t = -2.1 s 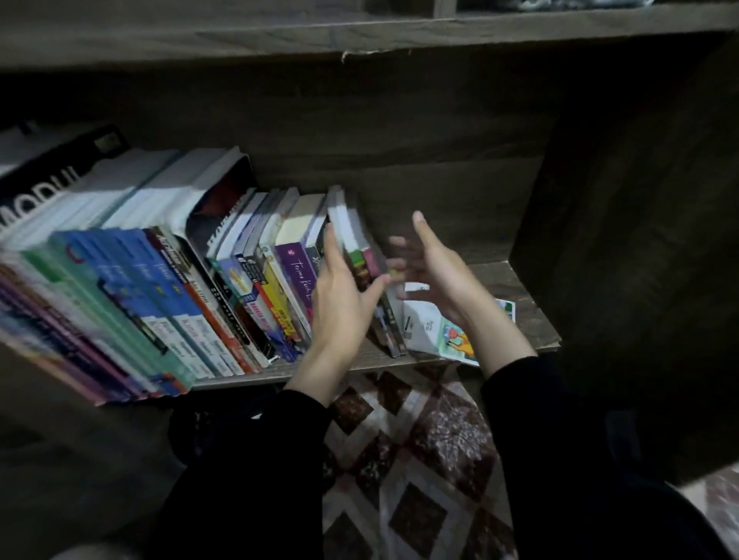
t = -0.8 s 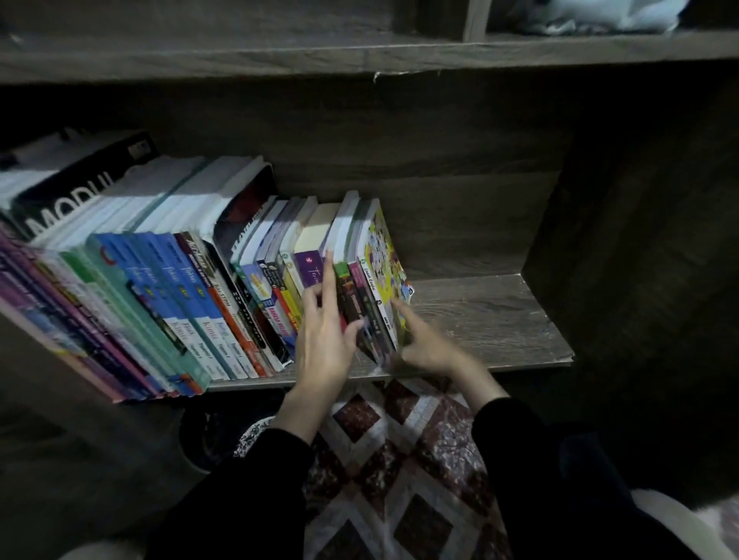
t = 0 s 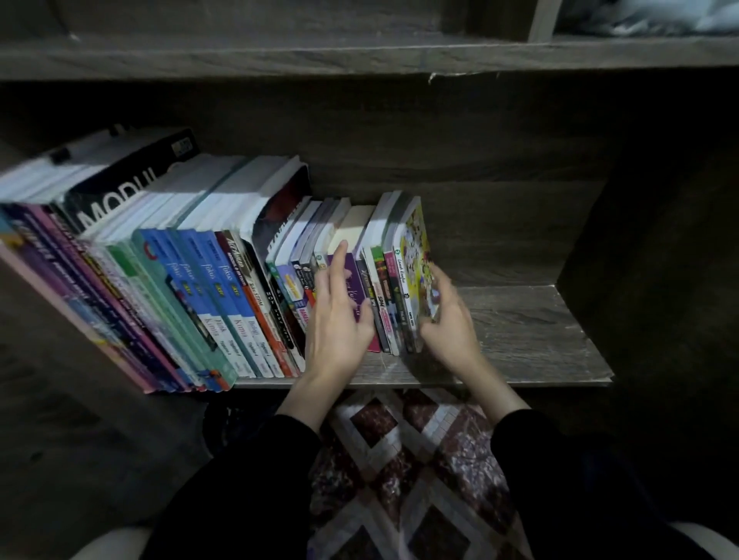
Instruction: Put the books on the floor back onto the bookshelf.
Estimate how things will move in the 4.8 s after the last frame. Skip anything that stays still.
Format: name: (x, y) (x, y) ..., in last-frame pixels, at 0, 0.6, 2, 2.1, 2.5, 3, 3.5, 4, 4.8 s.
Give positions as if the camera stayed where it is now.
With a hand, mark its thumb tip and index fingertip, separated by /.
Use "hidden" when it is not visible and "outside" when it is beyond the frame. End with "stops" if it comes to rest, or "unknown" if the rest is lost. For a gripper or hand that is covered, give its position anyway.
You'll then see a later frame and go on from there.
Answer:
white coverless book with yellow headings: hidden hidden (371, 309) (369, 311) (269, 414) (164, 451) (172, 434) (259, 338) (276, 316)
yellow cartoon-cover book: (416, 271) (416, 278) (376, 300) stops
left hand: (366, 298)/(339, 235) (369, 280)/(366, 221) (372, 304)/(351, 245) (373, 306)/(354, 249) (269, 349)/(278, 287) (196, 366)/(191, 297) (207, 340)/(207, 266) (248, 260)/(262, 214) (338, 390)/(282, 343)
right hand: (421, 321)/(428, 260) (405, 294)/(390, 230) (408, 291)/(377, 228) (408, 291)/(377, 228) (393, 276)/(367, 221) (318, 298)/(292, 230) (326, 292)/(304, 248) (337, 292)/(309, 239) (333, 295)/(305, 241)

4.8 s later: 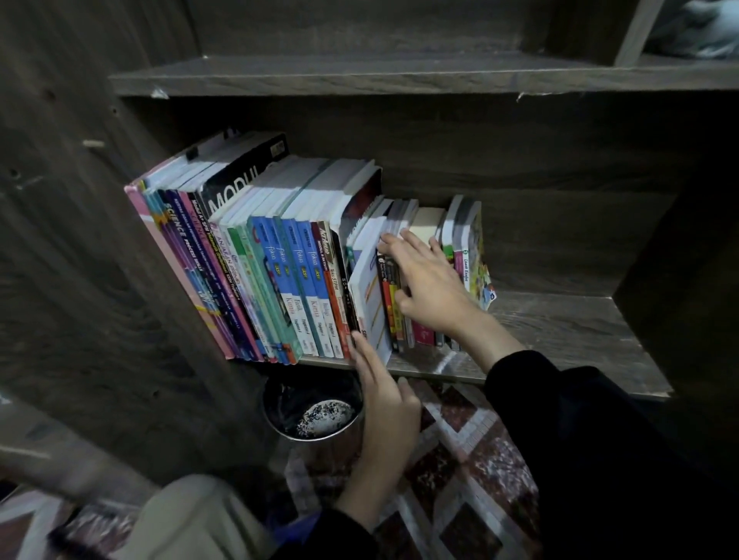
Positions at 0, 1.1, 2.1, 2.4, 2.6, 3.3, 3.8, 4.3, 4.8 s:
white coverless book with yellow headings: (367, 294) (375, 267) (381, 277) (381, 277) (381, 277) (381, 277) (381, 277) (381, 277) hidden
green Concise book: (448, 252) (448, 252) (448, 252) (448, 252) (448, 252) (456, 284) (462, 272) (454, 287) (403, 360)
dark pink Thailand book: (460, 266) (460, 266) (460, 266) (460, 266) (460, 266) (460, 266) (473, 294) (472, 297) (450, 280)
yellow cartoon-cover book: (477, 263) (477, 263) (477, 263) (477, 263) (481, 274) (477, 273) (486, 279) (487, 282) (474, 275)
left hand: (400, 371)/(355, 323) (423, 336)/(393, 306) (419, 326)/(408, 309) (443, 328)/(402, 311) (443, 330)/(404, 308) (437, 277)/(442, 220) (457, 276)/(450, 261) (449, 296)/(437, 251) (387, 327)/(389, 275)
right hand: (400, 286)/(379, 236) (394, 291)/(377, 227) (430, 276)/(409, 218) (473, 318)/(487, 260) (472, 326)/(490, 272) (477, 292)/(452, 236) (488, 296)/(470, 243) (484, 297)/(467, 241) (453, 286)/(441, 232)

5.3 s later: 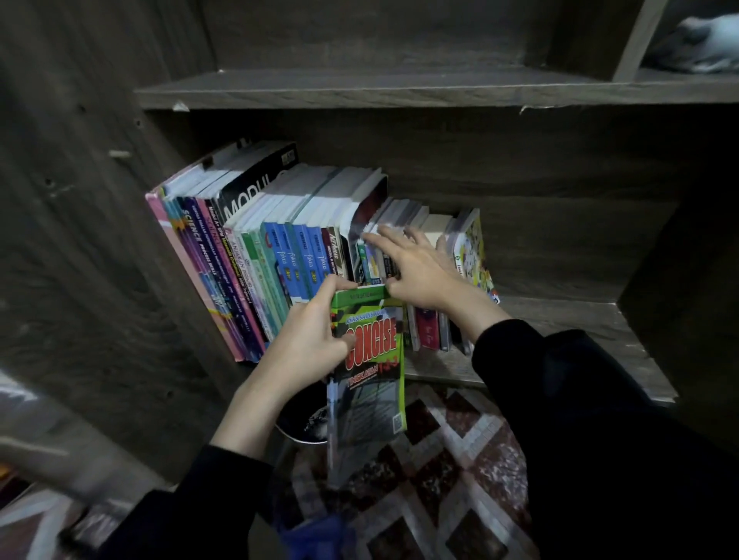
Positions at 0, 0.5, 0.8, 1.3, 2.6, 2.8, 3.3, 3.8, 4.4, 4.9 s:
green Concise book: (368, 369) (350, 362) (350, 355) (365, 313) (357, 262) (371, 255) (359, 258) (374, 247) (389, 249) (387, 284)
left hand: (357, 331)/(360, 285) (337, 322)/(337, 271) (338, 312)/(335, 260) (355, 259)/(355, 206) (332, 189)/(342, 135) (351, 184)/(367, 134) (348, 208)/(355, 151) (346, 173)/(358, 133) (381, 196)/(389, 147) (395, 298)/(363, 247)
right hand: (392, 280)/(364, 225) (393, 281)/(372, 232) (401, 284)/(379, 229) (416, 291)/(393, 234) (423, 292)/(397, 231) (424, 293)/(396, 232) (425, 294)/(404, 229) (438, 294)/(416, 231) (436, 296)/(409, 233) (425, 298)/(399, 235)

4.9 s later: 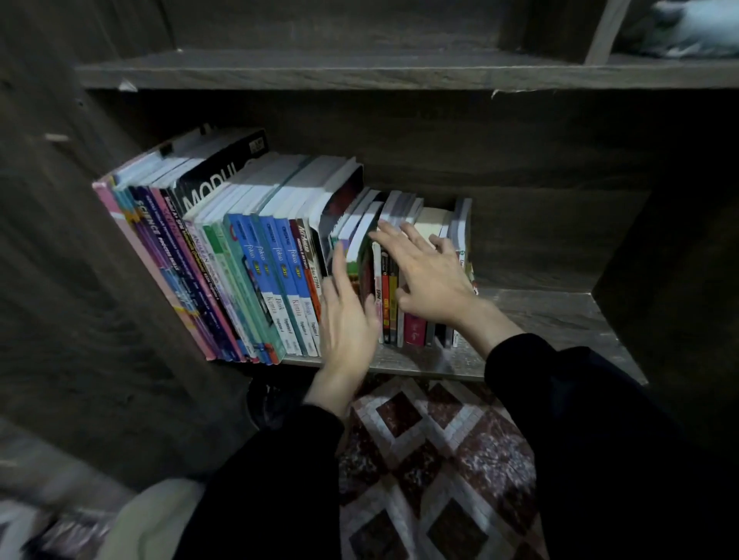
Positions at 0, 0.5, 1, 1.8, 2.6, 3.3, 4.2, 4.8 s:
dark pink Thailand book: hidden hidden (441, 277) (441, 277) (459, 264) (439, 287) (384, 315) (411, 279)
yellow cartoon-cover book: (464, 246) (464, 246) (464, 246) (463, 263) (487, 260) (476, 266) (478, 229) (487, 224)
thick purple book: (415, 327) (415, 327) (415, 327) (415, 327) (415, 327) (415, 327) (423, 297) (425, 296)
dark gray paperback book: hidden hidden (429, 283) (429, 283) hidden hidden (439, 312) (441, 316)
left hand: (370, 291)/(335, 239) (402, 337)/(368, 305) (417, 327)/(407, 305) (435, 332)/(437, 321) (449, 274)/(449, 231) (437, 288)/(429, 253) (366, 273)/(367, 231) (410, 247)/(408, 210)
right hand: (401, 291)/(373, 227) (398, 289)/(370, 224) (442, 294)/(464, 231) (448, 334)/(452, 300) (457, 284)/(466, 222) (460, 281)/(449, 216) (429, 282)/(423, 248) (430, 287)/(425, 248)

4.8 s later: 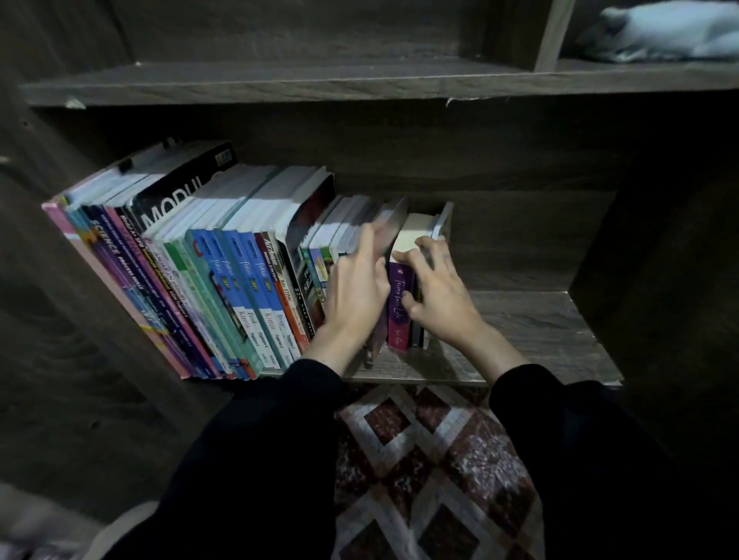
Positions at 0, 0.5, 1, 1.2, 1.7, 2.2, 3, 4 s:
yellow cartoon-cover book: (445, 233) (446, 233) (443, 234) (438, 236) (439, 267) (441, 264) (415, 314) (382, 277)
thick purple book: (400, 304) (402, 304) (401, 298) (396, 297) (406, 236) (406, 236) (406, 236) (405, 301)
dark gray paperback book: (416, 323) (418, 325) (418, 321) (416, 321) hidden hidden (434, 236) (437, 276)
left hand: (380, 255)/(376, 219) (401, 375)/(354, 325) (414, 349)/(412, 328) (417, 347)/(417, 327) (431, 275)/(429, 227) (450, 260)/(438, 237) (400, 309)/(399, 251) (363, 233)/(378, 180)
right hand: (405, 294)/(398, 256) (408, 294)/(399, 256) (410, 293)/(397, 254) (407, 295)/(388, 250) (446, 269)/(473, 201) (469, 293)/(479, 239) (440, 281)/(437, 229) (408, 300)/(400, 247)

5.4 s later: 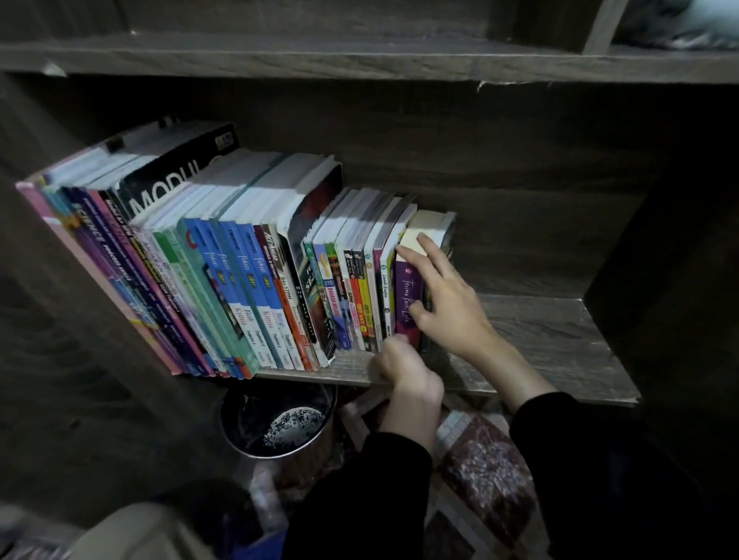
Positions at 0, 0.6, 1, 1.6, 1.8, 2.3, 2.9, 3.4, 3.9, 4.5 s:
dark gray paperback book: (439, 260) (434, 282) (437, 280) (441, 282) (443, 275) (438, 281) (438, 281) (438, 281) (442, 265) (446, 247)
left hand: (404, 330)/(399, 317) (391, 313)/(409, 313) (397, 319)/(417, 316) (368, 334)/(362, 331) (354, 316)/(344, 313) (343, 334)/(345, 322) (237, 368)/(240, 357) (209, 366)/(218, 363) (347, 304)/(334, 257) (354, 283)/(325, 222)
right hand: (416, 303)/(399, 243) (416, 300)/(450, 224) (402, 320)/(442, 273) (419, 335)/(459, 272) (394, 326)/(443, 266) (363, 351)/(360, 350) (314, 360)/(326, 336) (289, 366)/(300, 349) (397, 316)/(419, 272) (405, 291)/(413, 231)

